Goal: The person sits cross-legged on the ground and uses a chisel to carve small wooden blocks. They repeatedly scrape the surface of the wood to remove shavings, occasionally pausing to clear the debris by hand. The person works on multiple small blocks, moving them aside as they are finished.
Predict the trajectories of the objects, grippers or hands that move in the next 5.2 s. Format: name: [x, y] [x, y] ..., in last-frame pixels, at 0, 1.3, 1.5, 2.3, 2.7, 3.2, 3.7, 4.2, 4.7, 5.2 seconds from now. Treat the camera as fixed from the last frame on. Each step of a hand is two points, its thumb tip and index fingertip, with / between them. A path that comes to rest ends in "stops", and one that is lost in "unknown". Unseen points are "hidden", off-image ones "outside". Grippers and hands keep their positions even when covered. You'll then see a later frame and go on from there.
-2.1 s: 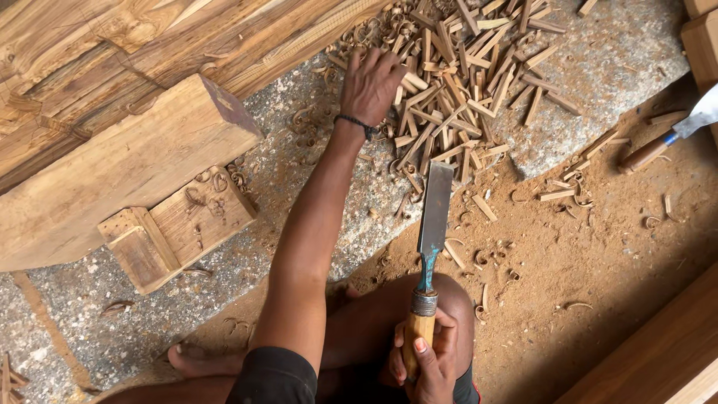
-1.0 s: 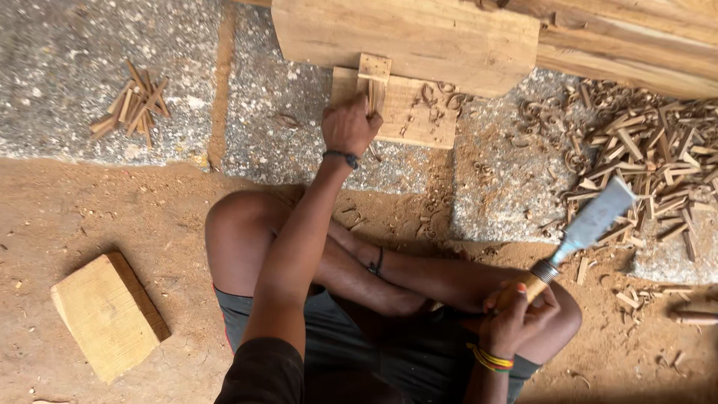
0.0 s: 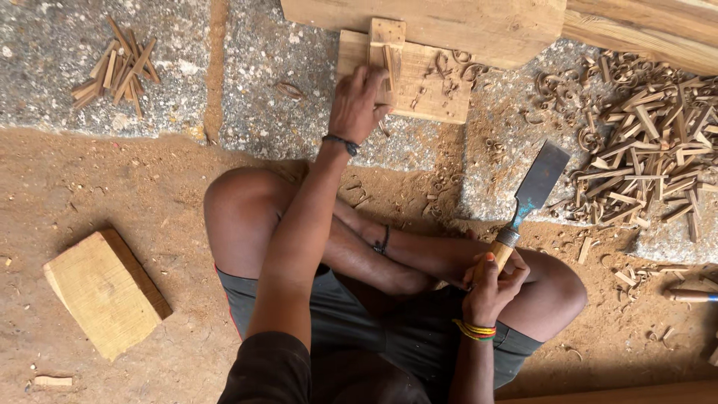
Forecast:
wide chisel with wooden handle: [516, 221] [505, 219] [502, 219] [433, 201] [451, 213] [468, 260] [441, 239] [449, 219] [437, 215] [438, 214]
small thin wooden stick: [389, 67] [392, 65] [389, 57] [389, 71] [372, 148] [372, 148] [372, 148] [372, 148] [384, 79] [381, 78]
left hand: [388, 105]/[382, 68] [399, 72]/[381, 79] [391, 62]/[375, 67] [405, 52]/[373, 69] [211, 206]/[210, 197] [271, 357]/[257, 328] [137, 315]/[150, 297] [381, 120]/[393, 97] [367, 78]/[384, 74] [364, 100]/[377, 73]
right hand: [492, 256]/[506, 251] [484, 256]/[498, 253] [482, 257]/[497, 252] [420, 247]/[433, 237] [431, 258]/[449, 251] [443, 306]/[472, 284] [430, 290]/[450, 262] [436, 265]/[458, 242] [426, 257]/[447, 237] [426, 256]/[448, 236]

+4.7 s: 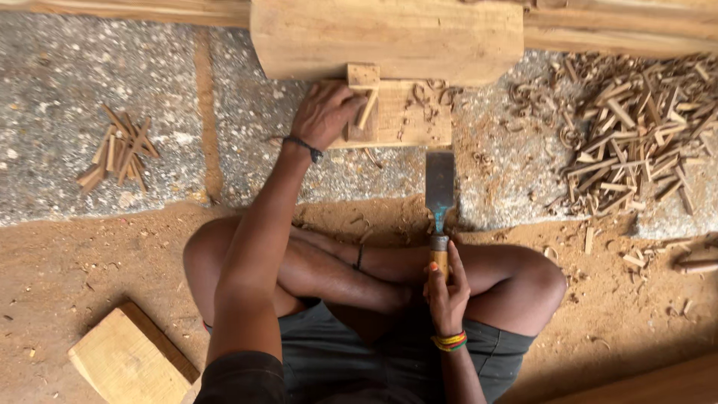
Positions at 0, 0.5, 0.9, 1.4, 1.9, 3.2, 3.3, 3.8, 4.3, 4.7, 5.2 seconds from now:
wide chisel with wooden handle: [439, 223] [440, 223] [438, 217] [406, 209] [389, 208] [381, 163] [384, 165] [397, 178] [410, 195] [413, 189] [416, 189]
left hand: [349, 107]/[364, 101] [350, 128]/[358, 102] [364, 131]/[357, 94] [431, 198]/[432, 153] [432, 213]/[405, 211] [421, 170]/[409, 168] [422, 165]/[398, 161] [431, 183]/[414, 176] [433, 175]/[430, 164] [366, 128]/[357, 100] [365, 126]/[350, 103]
right hand: [436, 266]/[452, 242] [435, 264]/[453, 241] [434, 260]/[450, 237] [412, 248]/[418, 222] [406, 246]/[403, 224] [393, 202]/[394, 181] [394, 198]/[395, 178] [409, 213]/[407, 192] [422, 233]/[421, 211] [424, 226]/[424, 205] [424, 225]/[426, 204]

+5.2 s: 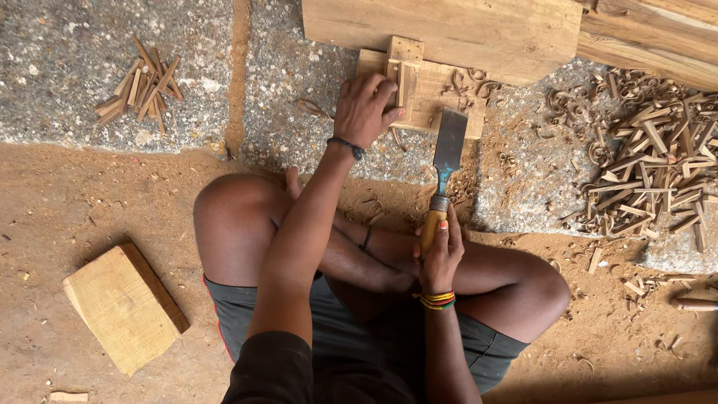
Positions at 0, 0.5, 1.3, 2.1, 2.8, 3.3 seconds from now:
wide chisel with wooden handle: [442, 184] [439, 186] [408, 187] [403, 177] [411, 144] [411, 145]
left hand: [401, 112]/[390, 86] [395, 109]/[388, 79] [461, 183]/[436, 174] [457, 178]/[424, 166] [465, 155]/[444, 135] [462, 146]/[445, 128]
right hand: [444, 221]/[448, 201] [442, 221]/[448, 200] [410, 229]/[420, 207] [401, 217]/[410, 197] [409, 187]/[417, 168] [410, 190]/[418, 170]

